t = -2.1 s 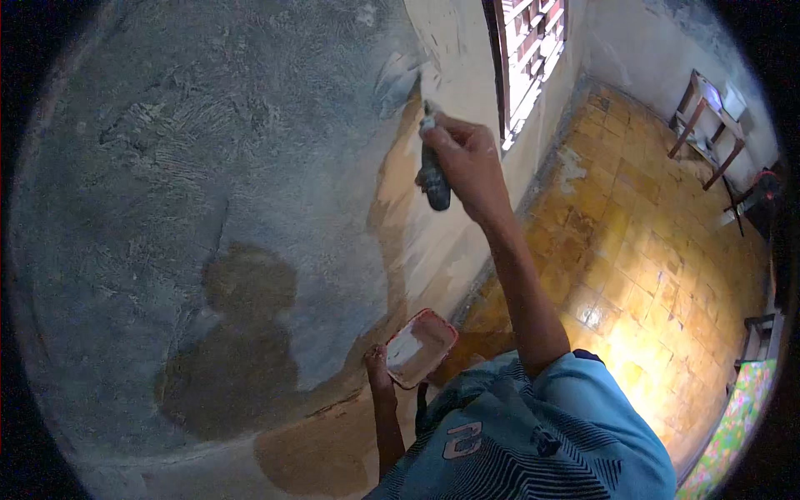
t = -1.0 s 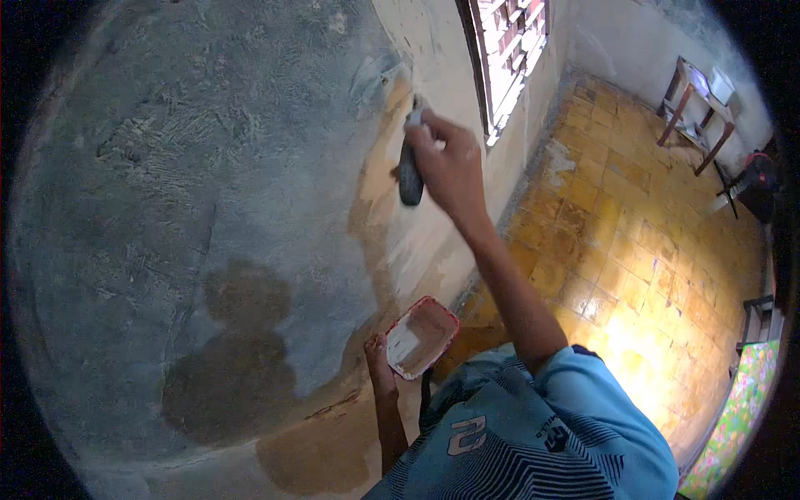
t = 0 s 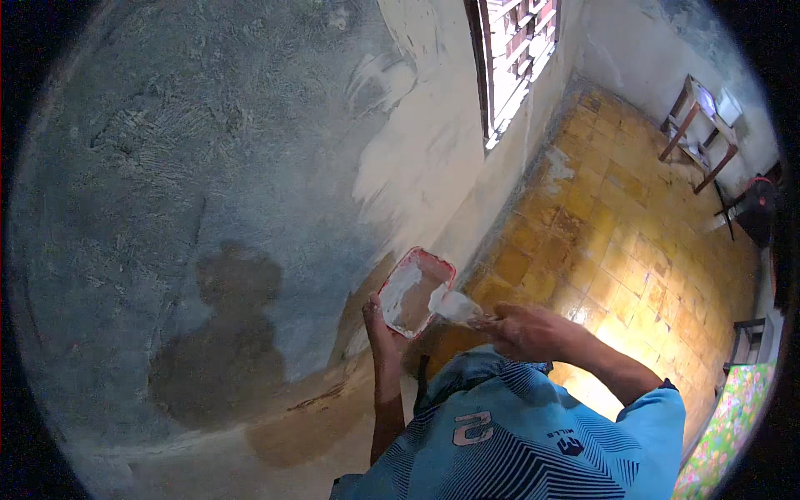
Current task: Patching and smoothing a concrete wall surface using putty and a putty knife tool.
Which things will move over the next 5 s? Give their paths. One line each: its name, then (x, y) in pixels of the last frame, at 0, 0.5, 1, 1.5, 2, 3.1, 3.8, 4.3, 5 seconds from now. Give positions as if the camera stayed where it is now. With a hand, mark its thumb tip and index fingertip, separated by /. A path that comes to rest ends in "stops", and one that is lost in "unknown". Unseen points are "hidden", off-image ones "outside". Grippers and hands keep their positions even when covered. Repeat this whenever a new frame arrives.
putty knife with green and black handle: (481, 321) (435, 124) (355, 195) (322, 202) (348, 160) (320, 197) (403, 127) (383, 183) (392, 137)
red plastic putty tub: (415, 292) (409, 304) (392, 327) (384, 335) stops
left hand: (369, 294)/(382, 283) (368, 315)/(380, 301) (353, 334)/(363, 322) (348, 340)/(365, 331) (343, 342)/(357, 330) stops
right hand: (495, 346)/(475, 319) (438, 124)/(437, 123) (340, 208)/(356, 198) (319, 211)/(331, 200) (341, 168)/(355, 176) (337, 174)/(351, 165) (393, 133)/(406, 133) (377, 190)/(390, 175) (381, 145)/(392, 152)

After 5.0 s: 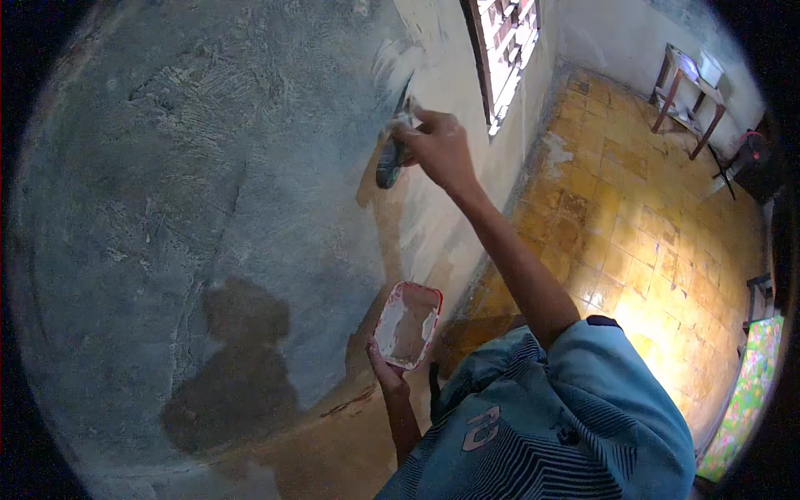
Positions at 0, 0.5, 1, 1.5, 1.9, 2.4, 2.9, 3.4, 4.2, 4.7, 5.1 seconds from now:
putty knife with green and black handle: (400, 127) (407, 119) (330, 278) (324, 306) (487, 257) (532, 235) (557, 186) (544, 195) (526, 208) (514, 143) (440, 88)
red plastic putty tub: (408, 325) (408, 319) (423, 300) (420, 304) (432, 276) (461, 233) (497, 219) (494, 217) (483, 228) (470, 301) (456, 308)
left hand: (367, 341)/(378, 329) (369, 334)/(378, 323) (367, 336)/(375, 323) (377, 327)/(387, 317) (390, 286)/(399, 276) (410, 243)/(420, 241) (482, 214)/(451, 216) (504, 212)/(465, 204) (469, 218)/(435, 228) (432, 304)/(435, 305) (416, 308)/(420, 310)
right hand: (392, 134)/(401, 143) (401, 127)/(405, 131) (338, 276)/(347, 256) (328, 325)/(332, 309) (514, 261)/(482, 260) (564, 251)/(539, 236) (586, 198)/(567, 189) (539, 223)/(527, 228) (530, 195)/(538, 206) (530, 146)/(507, 140) (440, 90)/(440, 85)

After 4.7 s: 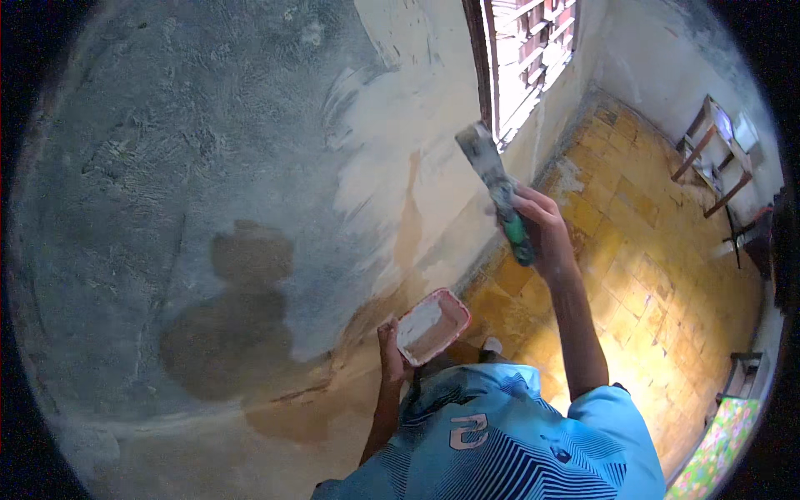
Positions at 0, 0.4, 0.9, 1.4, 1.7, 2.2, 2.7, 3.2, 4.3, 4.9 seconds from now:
putty knife with green and black handle: (499, 190) (431, 113) (422, 120) (365, 180) (388, 129) (443, 278) (520, 322) (531, 304) (412, 108) (403, 124)
red plastic putty tub: (431, 326) (417, 329) (407, 335) (416, 334) (416, 337) (416, 302) (444, 265) (436, 256) (400, 304) (404, 309)
left hand: (393, 321)/(397, 322) (378, 321)/(383, 322) (369, 325)/(371, 325) (380, 326)/(380, 325) (380, 327)/(379, 325) (380, 290)/(385, 289) (400, 252)/(404, 259) (387, 250)/(406, 246) (361, 301)/(375, 298) (364, 302)/(379, 298)
right hand: (514, 199)/(494, 184) (428, 117)/(435, 109) (416, 120)/(420, 118) (367, 173)/(378, 181) (388, 127)/(398, 137) (444, 287)/(437, 269) (530, 342)/(516, 322) (538, 313)/(531, 298) (404, 112)/(409, 114) (389, 137)/(399, 142)

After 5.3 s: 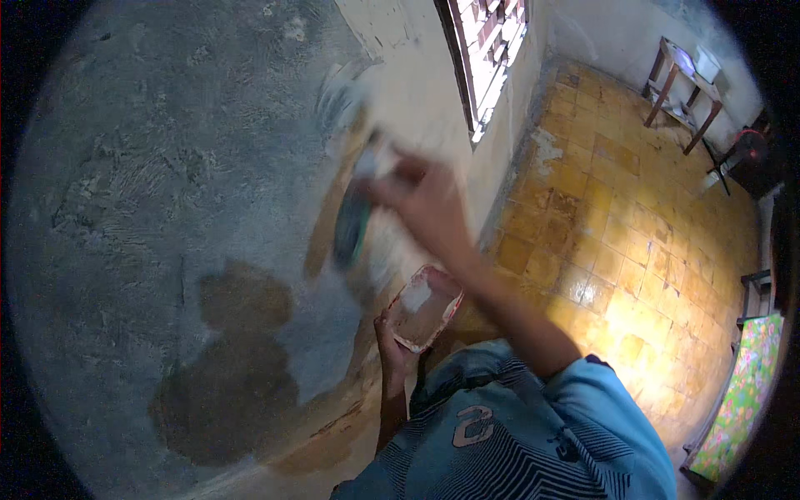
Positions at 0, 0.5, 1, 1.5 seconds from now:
putty knife with green and black handle: (362, 175) (330, 229) (339, 165) (503, 247)
red plastic putty tub: (424, 309) (423, 322) (428, 308) (445, 261)
left hand: (383, 313)/(393, 306) (387, 313)/(395, 308) (390, 317)/(393, 308) (390, 266)/(402, 253)
right hand: (365, 178)/(375, 171) (331, 225)/(340, 197) (338, 175)/(356, 175) (517, 256)/(495, 244)

